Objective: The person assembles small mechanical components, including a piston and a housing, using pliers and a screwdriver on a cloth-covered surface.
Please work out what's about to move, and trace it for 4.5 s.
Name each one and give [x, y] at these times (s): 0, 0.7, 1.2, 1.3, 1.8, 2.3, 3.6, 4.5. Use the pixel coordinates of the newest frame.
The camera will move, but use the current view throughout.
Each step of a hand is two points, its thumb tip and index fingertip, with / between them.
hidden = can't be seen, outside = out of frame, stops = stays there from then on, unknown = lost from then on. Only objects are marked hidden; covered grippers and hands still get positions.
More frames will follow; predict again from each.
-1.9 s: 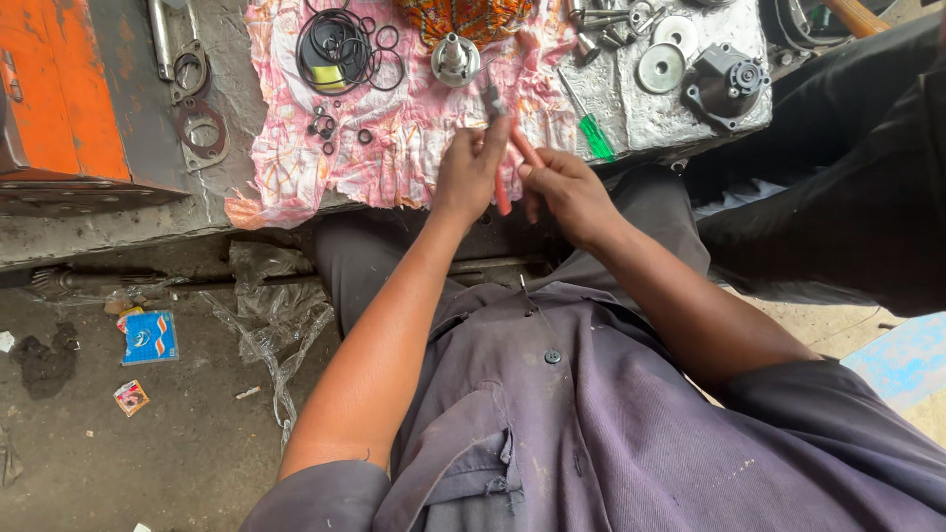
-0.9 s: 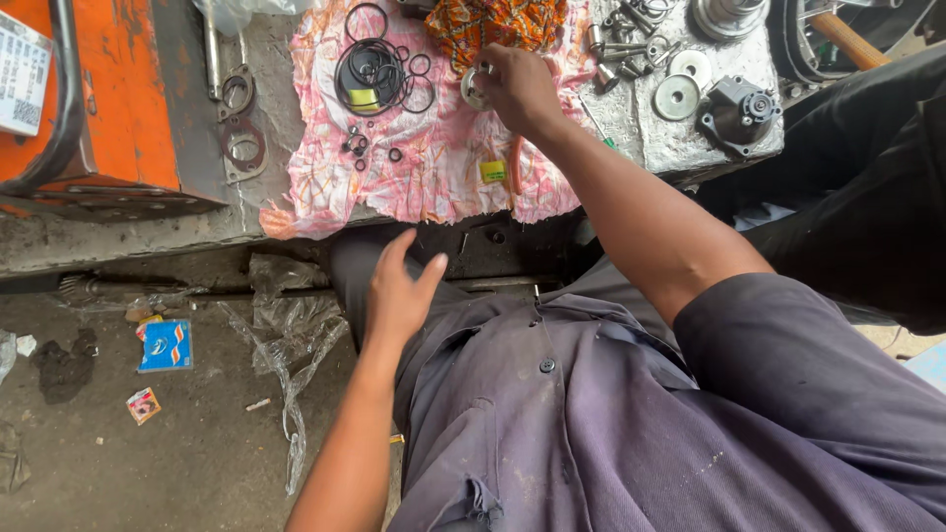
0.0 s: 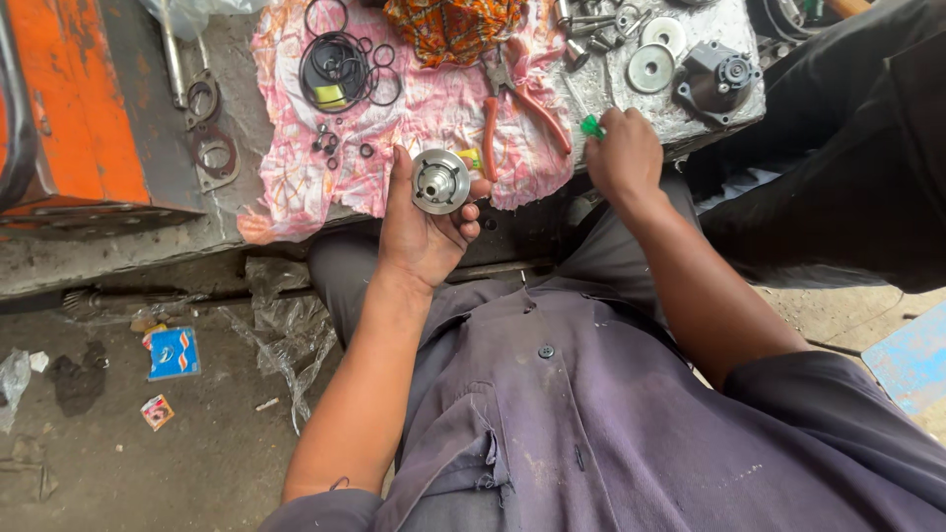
silver metal piston: [439, 180] [422, 205] [434, 216] [433, 216] [410, 213] [428, 200] [410, 183] [428, 188]
green-handled screwdriver: [590, 126] [529, 239] [519, 240] [516, 241] [539, 212] [457, 109] [461, 116] [461, 116]
orange patterned rag: [455, 27] [455, 27] [455, 27] [455, 27] [455, 27] [455, 27] hidden [478, 60]
left hand: [394, 152]/[462, 164] [368, 178]/[422, 184] [386, 193]/[434, 187] [387, 196]/[430, 188] [368, 198]/[399, 188] [446, 206]/[418, 169] [439, 195]/[405, 151] [453, 200]/[423, 155]
right hand: [593, 139]/[604, 125] [542, 252]/[539, 241] [526, 253]/[530, 236] [523, 254]/[526, 236] [545, 227]/[543, 216] [470, 116]/[472, 106] unknown

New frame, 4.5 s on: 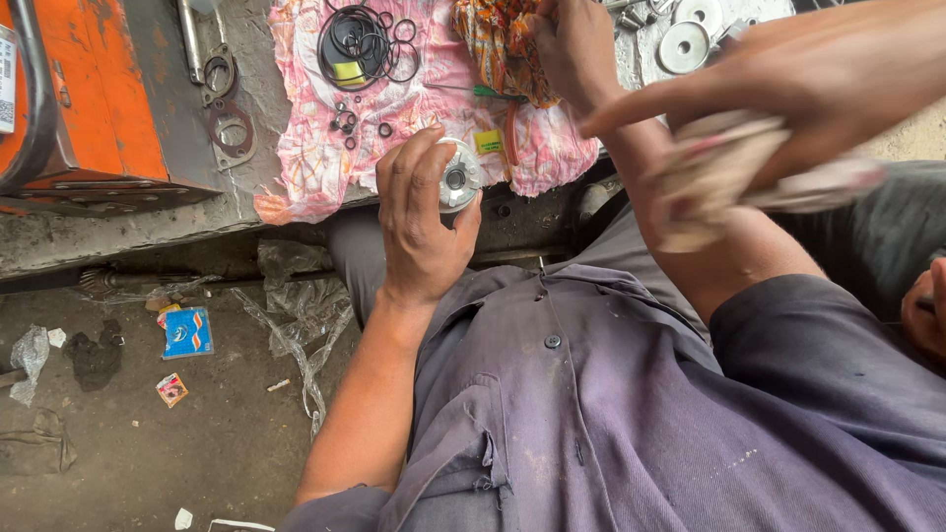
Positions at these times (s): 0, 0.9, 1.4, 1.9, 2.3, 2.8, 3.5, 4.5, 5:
silver metal piston: [451, 176] [511, 269] [517, 281] [519, 289] [519, 282] [513, 269] [507, 261] [515, 313] [518, 268]
orange patterned rag: [507, 44] [550, 100] stops
left hand: [475, 189]/[449, 143] [479, 311]/[533, 233] [473, 329]/[538, 246] [471, 331]/[549, 264] [475, 334]/[541, 256] [481, 320]/[531, 237] [477, 296]/[515, 221] [535, 349]/[538, 298] [546, 278]/[528, 227]
right hand: [534, 28]/[554, 0] [535, 308]/[504, 202] [534, 328]/[512, 225] [538, 332]/[521, 222] [537, 329]/[521, 228] [531, 307]/[518, 221] [526, 310]/[529, 236] [533, 352]/[531, 309] [554, 306]/[533, 263]

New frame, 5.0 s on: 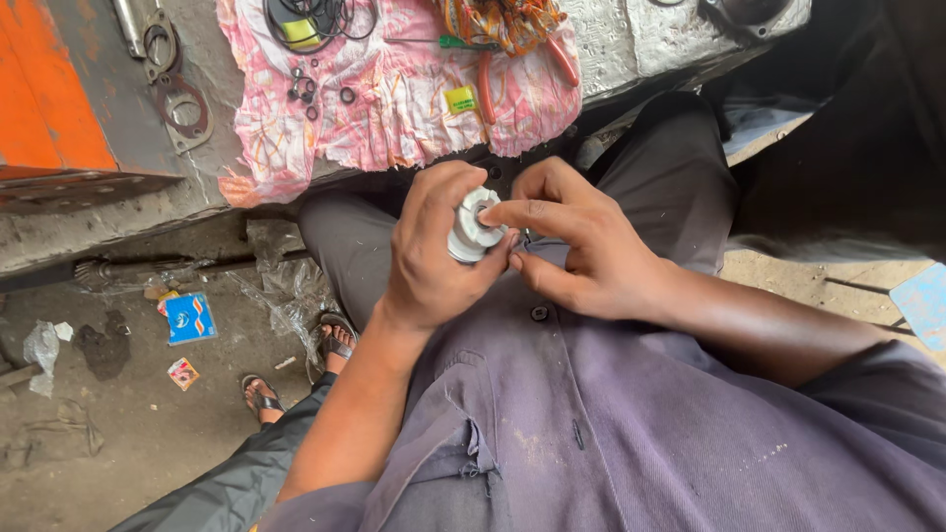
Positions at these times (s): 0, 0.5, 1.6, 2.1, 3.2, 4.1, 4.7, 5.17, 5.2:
silver metal piston: [475, 225] [503, 219] [472, 275] [491, 301] [491, 270] [505, 288] [502, 291] [466, 258] [467, 257]
left hand: [510, 233]/[477, 178] [523, 226]/[497, 178] [480, 324]/[495, 260] [492, 350]/[521, 287] [523, 303]/[510, 238] [527, 322]/[527, 260] [522, 322]/[521, 267] [493, 296]/[478, 235] [495, 295]/[479, 233]
right hand: [520, 263]/[489, 218] [496, 253]/[510, 222] [513, 318]/[501, 265] [513, 337]/[504, 300] [517, 299]/[509, 266] [526, 281]/[523, 225] [521, 281]/[520, 231] [544, 256]/[538, 217] [543, 259]/[538, 221]

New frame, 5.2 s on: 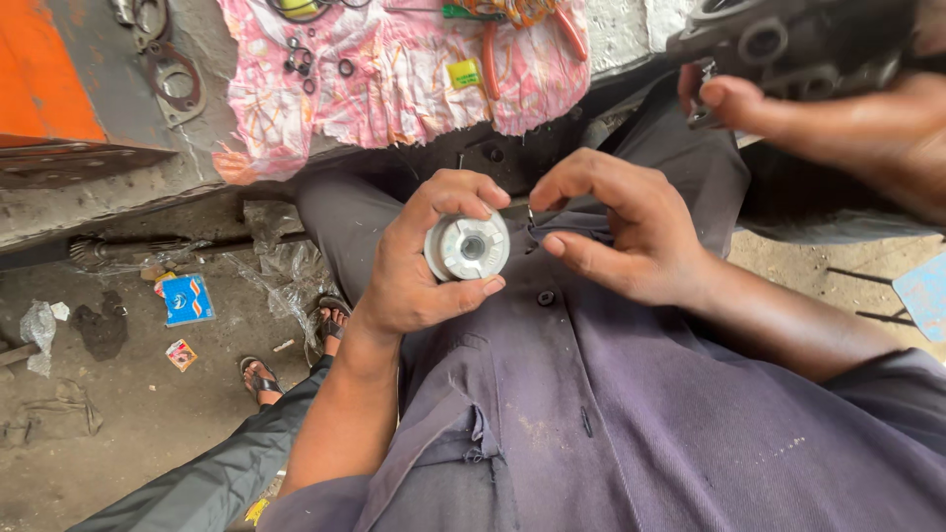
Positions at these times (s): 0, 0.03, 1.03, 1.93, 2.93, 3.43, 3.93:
silver metal piston: [469, 245] [469, 245] [480, 242] [483, 242] [504, 257] [511, 267] [516, 268]
left hand: [496, 285]/[480, 222] [498, 284]/[482, 220] [513, 279]/[494, 212] [517, 274]/[498, 209] [531, 298]/[521, 231] [529, 299]/[531, 236] [533, 304]/[537, 240]
right hand: [549, 244]/[544, 203] [549, 247]/[544, 207] [527, 282]/[502, 247] [512, 291]/[492, 248] [538, 252]/[538, 201] [529, 265]/[529, 216] [530, 268]/[536, 219]

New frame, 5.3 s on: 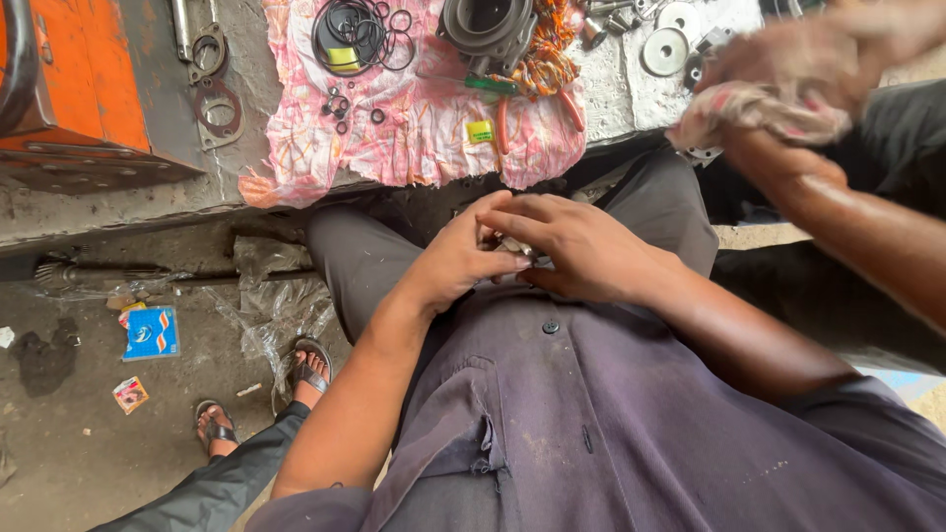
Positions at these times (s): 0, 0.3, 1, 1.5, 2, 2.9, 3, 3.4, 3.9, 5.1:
silver metal piston: [511, 245] [538, 220] [522, 210] [340, 123] [304, 85] [311, 91] stops
dark round metal housing: [488, 22] [488, 22] [488, 22] [488, 22] [488, 22] [488, 22] [488, 22] [500, 24] [515, 34] [446, 135]
left hand: [519, 260]/[520, 202] [512, 230]/[511, 211] [512, 205]/[516, 193] [351, 125]/[332, 115] [302, 81]/[288, 85] [375, 258]/[326, 258] [383, 253]/[345, 243] [445, 222]/[433, 202] [454, 182]/[451, 159] [386, 134]/[425, 125]
right hand: [524, 274]/[489, 218] [529, 260]/[528, 186] [549, 178]/[509, 198] [539, 176]/[528, 194] [549, 192]/[543, 202] [536, 116]/[562, 93] [527, 58]/[563, 16] [523, 16]/[534, 11] [543, 46]/outside [475, 136]/[467, 119]

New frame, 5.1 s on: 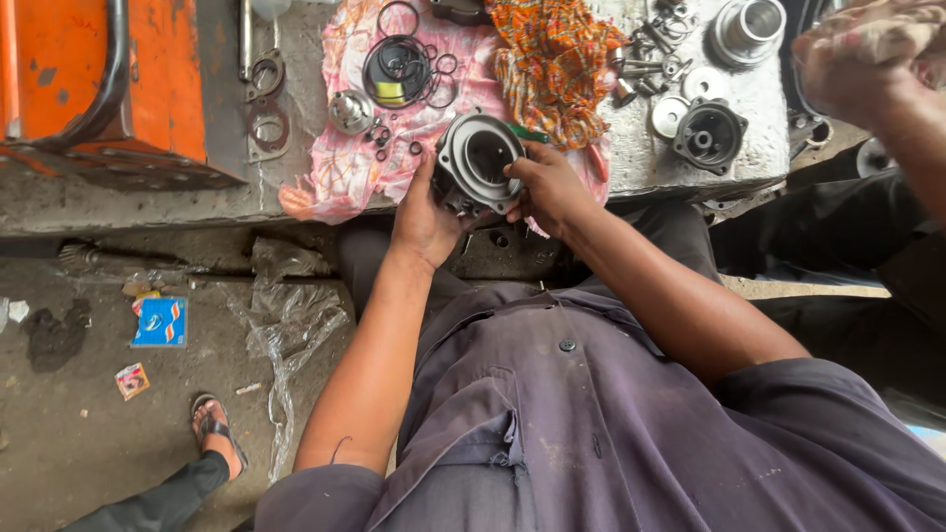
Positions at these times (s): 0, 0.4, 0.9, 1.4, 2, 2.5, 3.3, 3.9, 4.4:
silver metal piston: [350, 111] [350, 111] [351, 99] [345, 191] [418, 215] [432, 217] [437, 184] [515, 216] [533, 228]
orange patterned rag: [553, 62] [553, 62] [553, 62] [553, 62] [554, 30] [561, 40] stops
dark round metal housing: [479, 163] [465, 141] [501, 130] [474, 118] [475, 135] stops
left hand: [425, 156]/[460, 151] [359, 132]/[350, 125] [338, 85]/[330, 80] [294, 178]/[315, 177] [384, 176]/[416, 183] [397, 178]/[432, 180] [391, 170]/[423, 159] [493, 219]/[500, 193] [518, 230]/[540, 201]
right hand: [506, 167]/[498, 149] [488, 145]/[501, 114] [531, 135]/[525, 114] [502, 119]/[500, 93] [488, 93]/[501, 82] [420, 25]/[428, 23] [483, 35]/[486, 47] [531, 184]/[529, 188] [546, 200]/[546, 202]

